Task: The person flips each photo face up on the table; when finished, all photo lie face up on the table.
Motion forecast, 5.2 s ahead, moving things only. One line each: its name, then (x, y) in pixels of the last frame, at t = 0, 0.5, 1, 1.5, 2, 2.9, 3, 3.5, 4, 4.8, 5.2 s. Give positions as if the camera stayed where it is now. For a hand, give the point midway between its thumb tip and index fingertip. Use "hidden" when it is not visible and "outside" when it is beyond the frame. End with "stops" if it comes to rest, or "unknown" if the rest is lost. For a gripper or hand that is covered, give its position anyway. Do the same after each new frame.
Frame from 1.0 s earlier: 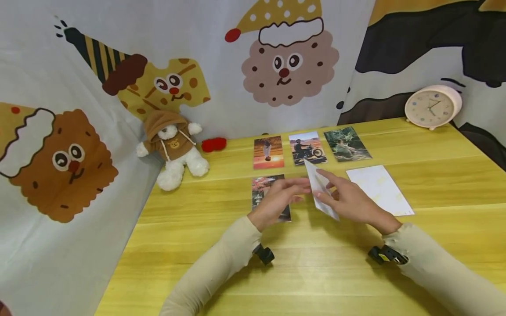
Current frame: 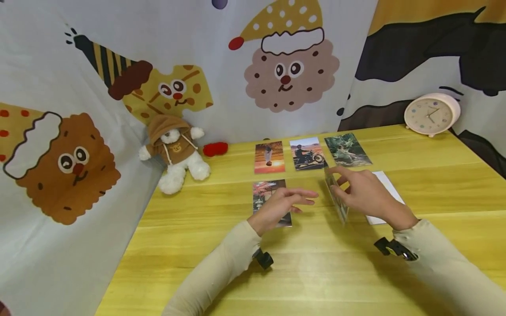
photo of person in dark jacket: (334, 194) (338, 184) (327, 188) (323, 202) (320, 202) stops
dark photo with white back: (383, 191) (383, 191) (383, 191) (383, 191) (383, 191) (383, 191) (383, 191) (374, 194) (374, 194) (371, 183) (376, 187)
left hand: (315, 195) (312, 200) (309, 201) (305, 213) (303, 208) (341, 189) (353, 190) (368, 189) (370, 187) (372, 178) (379, 180)
right hand: (332, 181) (351, 172) (346, 179) (337, 194) (335, 196) (360, 193) (367, 191) (410, 197) (402, 197) (379, 174) (375, 178)

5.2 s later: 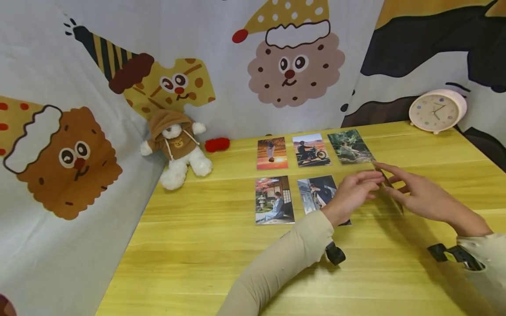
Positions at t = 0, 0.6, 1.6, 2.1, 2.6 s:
dark photo with white back: (387, 186) (398, 183) (385, 194) stops
left hand: (385, 178) (382, 196) (379, 204) stops
right hand: (381, 175) (417, 170) (404, 196) (405, 200) (405, 200)

